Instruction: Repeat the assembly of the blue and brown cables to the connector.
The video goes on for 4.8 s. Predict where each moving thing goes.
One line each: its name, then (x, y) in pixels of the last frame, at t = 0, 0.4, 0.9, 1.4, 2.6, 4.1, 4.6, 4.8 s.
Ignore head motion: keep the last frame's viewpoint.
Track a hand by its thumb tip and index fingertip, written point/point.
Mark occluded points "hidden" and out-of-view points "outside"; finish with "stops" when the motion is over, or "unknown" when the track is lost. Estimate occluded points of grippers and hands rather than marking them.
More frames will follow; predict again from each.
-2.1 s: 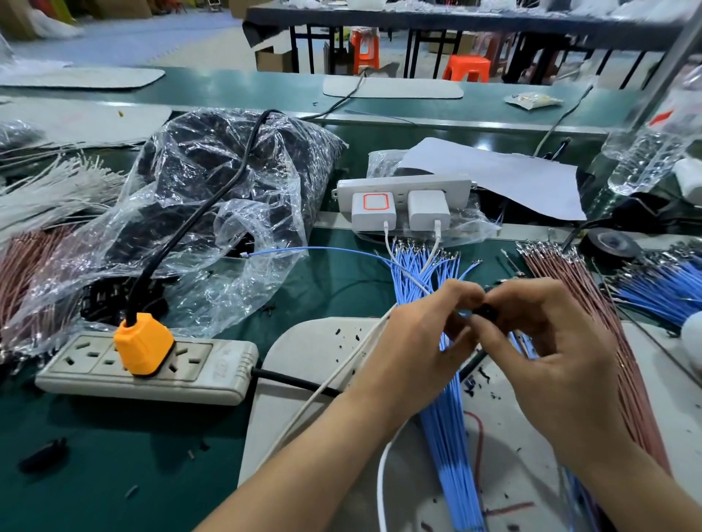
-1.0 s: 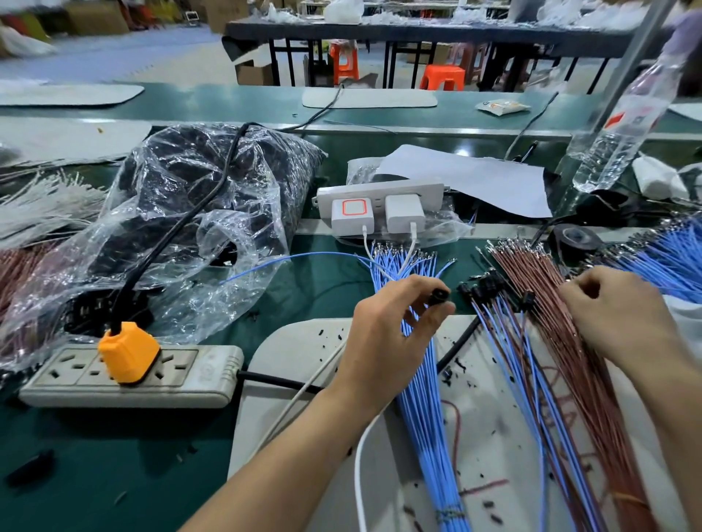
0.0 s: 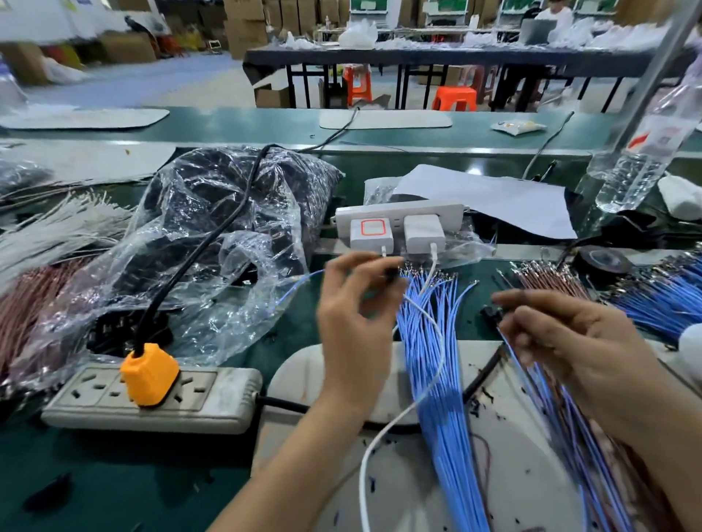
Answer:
small black connector: (391, 273) (453, 327) (454, 333) (446, 325) (457, 333) (401, 287) (432, 299) (362, 283)
single blue wire: (310, 274) (339, 280) (334, 289) (333, 289) (272, 345) (261, 364) (279, 369) (232, 381)
single brown wire: (602, 302) (560, 265) (587, 293) (596, 319) (598, 316) (435, 412) (456, 359) (433, 394)
left hand: (400, 278)/(400, 261) (461, 334)/(455, 320) (474, 338)/(456, 335) (461, 330)/(448, 318) (474, 340)/(463, 324) (399, 282)/(412, 270) (428, 297)/(440, 285) (362, 274)/(371, 266)
right hand: (522, 318)/(501, 304) (534, 299)/(509, 297) (506, 309)/(496, 310) (512, 323)/(500, 309) (549, 298)/(500, 279) (473, 511)/(484, 504) (455, 405)/(443, 429) (465, 484)/(469, 511)

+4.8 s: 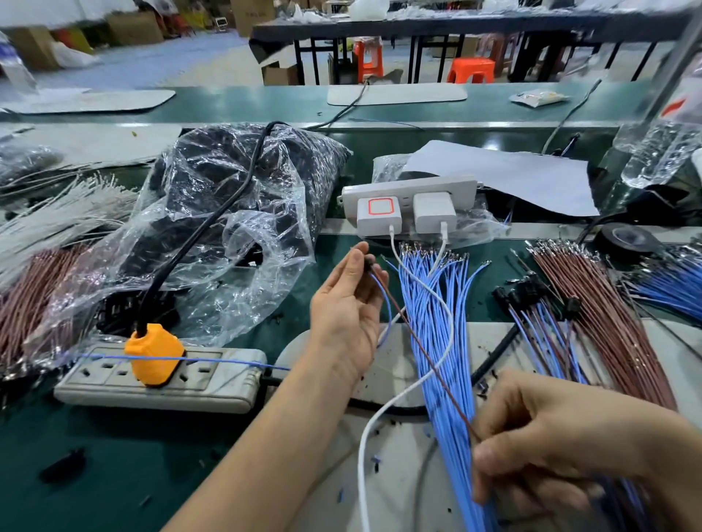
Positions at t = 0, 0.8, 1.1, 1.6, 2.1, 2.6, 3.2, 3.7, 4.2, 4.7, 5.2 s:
small black connector: (367, 263) (496, 315) (496, 317) (500, 307) (500, 301) (501, 306) (501, 303) (504, 311) (497, 308) (502, 321) (513, 327)
single blue wire: (236, 361) (297, 360) (307, 361) (312, 361) (312, 367) (316, 370) (319, 368) (331, 346) (322, 357) stops
single brown wire: (439, 376) (521, 447) (524, 449) (518, 453) (516, 450) (517, 455) (520, 443) (521, 446) (521, 445) (520, 453) (507, 462)
left hand: (367, 253)/(376, 245) (496, 320)/(493, 297) (498, 321)/(495, 303) (489, 318)/(494, 290) (475, 313)/(477, 306) (477, 315)/(484, 305) (463, 309)/(477, 299) (493, 314)/(504, 287) (489, 313)/(491, 297) (500, 323)/(508, 300) (506, 329)/(513, 306)
right hand: (469, 468)/(473, 494) (481, 325)/(473, 320) (483, 324)/(483, 307) (477, 327)/(488, 315) (494, 316)/(495, 302) (487, 318)/(496, 300) (492, 312)/(497, 291) (486, 316)/(498, 295) (486, 318)/(484, 310) (479, 330)/(487, 330) (483, 333)/(482, 321)

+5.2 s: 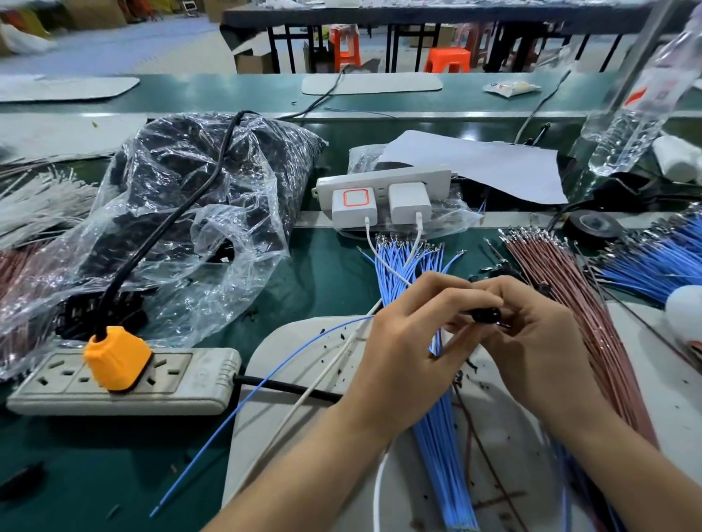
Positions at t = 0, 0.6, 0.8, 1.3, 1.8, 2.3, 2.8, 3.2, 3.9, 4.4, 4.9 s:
small black connector: (485, 315) (477, 307) (468, 303) (465, 308) (459, 315) (454, 304) (465, 307) (463, 306) (473, 287) (471, 288) (469, 294)
single blue wire: (298, 352) (296, 356) (297, 347) (286, 365) (290, 364) (291, 368) (295, 361) (294, 361) (288, 371) (289, 367) (297, 374)
single brown wire: (480, 446) (481, 444) (479, 439) (485, 440) (483, 445) (479, 439) (481, 441) (482, 436) (483, 433) (477, 437) (474, 432)
left hand: (478, 317)/(484, 295) (472, 311)/(478, 292) (465, 306)/(472, 287) (470, 315)/(466, 292) (465, 317)/(447, 318) (466, 313)/(458, 300) (461, 313)/(467, 293) (458, 312)/(470, 291) (452, 299)/(459, 277) (440, 297)/(447, 292) (454, 298)/(463, 291)
right hand: (457, 322)/(455, 310) (446, 318)/(458, 307) (483, 292)/(472, 276) (483, 295)/(467, 289) (468, 289)/(450, 297) (444, 319)/(440, 298) (450, 317)/(455, 297) (452, 315)/(450, 302) (463, 301)/(465, 280) (467, 297)/(472, 277) (464, 302)/(470, 285)

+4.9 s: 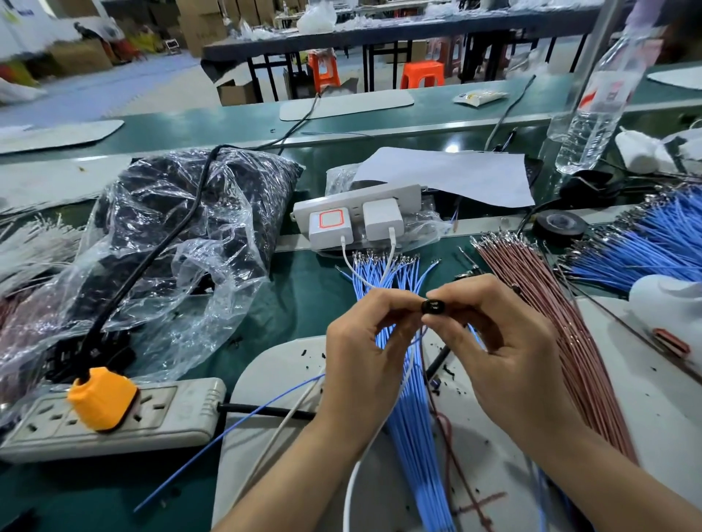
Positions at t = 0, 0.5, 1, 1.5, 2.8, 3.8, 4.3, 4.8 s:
small black connector: (432, 306) (437, 310) (432, 306) (436, 313) (450, 328) (438, 317) (443, 304) (441, 316)
single brown wire: (445, 440) (453, 438) (453, 442) (457, 443) (456, 456) (447, 475) (446, 470) (445, 466)
left hand: (421, 311)/(428, 303) (422, 312)/(426, 308) (434, 315)/(432, 282) (436, 318)/(441, 295) (445, 328)/(449, 309) (433, 321)/(444, 301) (424, 316)/(425, 306) (430, 311)/(431, 306)
right hand: (426, 314)/(429, 298) (430, 318)/(434, 301) (428, 316)/(434, 293) (423, 323)/(427, 298) (427, 335)/(438, 337) (429, 327)/(430, 307) (428, 314)/(432, 294) (419, 324)/(435, 313)

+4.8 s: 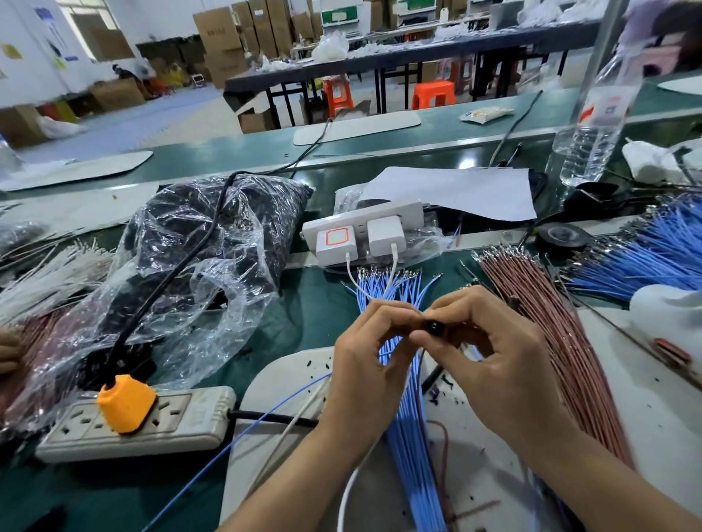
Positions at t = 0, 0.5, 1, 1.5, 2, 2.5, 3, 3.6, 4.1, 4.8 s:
small black connector: (433, 327) (434, 330) (436, 314) (406, 313) (400, 310) (410, 317) (420, 324) (440, 340) (446, 340) (451, 344)
single brown wire: (437, 472) (432, 456) (428, 442) (424, 429) (421, 422) (433, 439) (439, 448) (438, 462) (439, 458) (438, 465)
tiny metal piece: hidden hidden hidden hidden hidden hidden (450, 317) (455, 342) (461, 341) (464, 345)
left hand: (423, 323)/(425, 318) (424, 322)/(425, 321) (425, 335)/(429, 294) (412, 316)/(416, 294) (403, 310)/(410, 289) (414, 326)/(412, 305) (425, 335)/(422, 315) (442, 346)/(429, 321) (432, 342)/(437, 331) (435, 347)/(434, 334)
right hand: (411, 335)/(427, 324) (413, 338)/(427, 325) (416, 324)/(430, 308) (423, 245)/(409, 250) (429, 246)/(419, 245) (421, 254)/(421, 244) (457, 326)/(446, 312) (441, 353)/(436, 328) (443, 349)/(438, 322) (439, 352)/(439, 328)

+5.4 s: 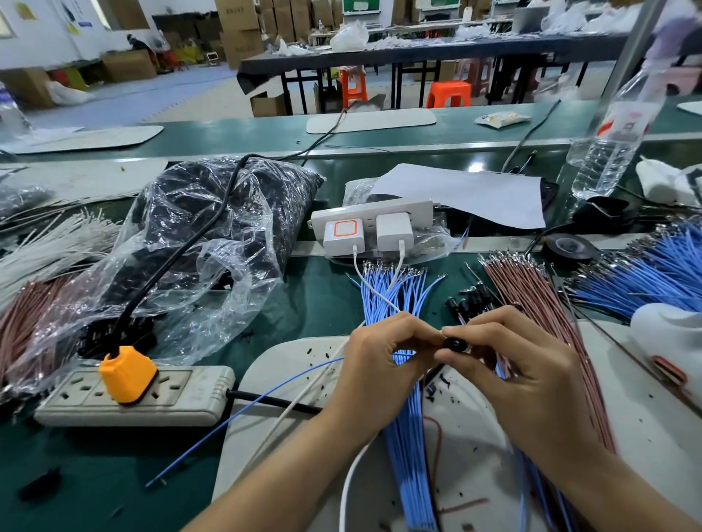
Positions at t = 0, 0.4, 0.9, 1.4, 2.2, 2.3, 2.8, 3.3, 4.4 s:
small black connector: (456, 344) (454, 353) (460, 338) (446, 334) (449, 338) (449, 336) (455, 337) (462, 346) (440, 333)
single blue wire: (287, 382) (287, 384) (278, 394) (276, 393) (275, 390) (276, 390) (282, 392) (304, 380) (277, 385)
left hand: (439, 346)/(440, 335) (440, 348)/(439, 340) (450, 351)/(450, 301) (446, 332)/(454, 311) (449, 338)/(445, 321) (445, 339)/(437, 329) (442, 341)/(438, 335) (446, 346)/(448, 334) (443, 339)/(450, 311)
right hand: (440, 351)/(442, 331) (441, 353)/(441, 331) (446, 347)/(445, 324) (493, 322)/(468, 303) (460, 343)/(449, 327) (452, 344)/(451, 325) (452, 348)/(452, 326) (451, 348)/(453, 334) (476, 332)/(452, 319)

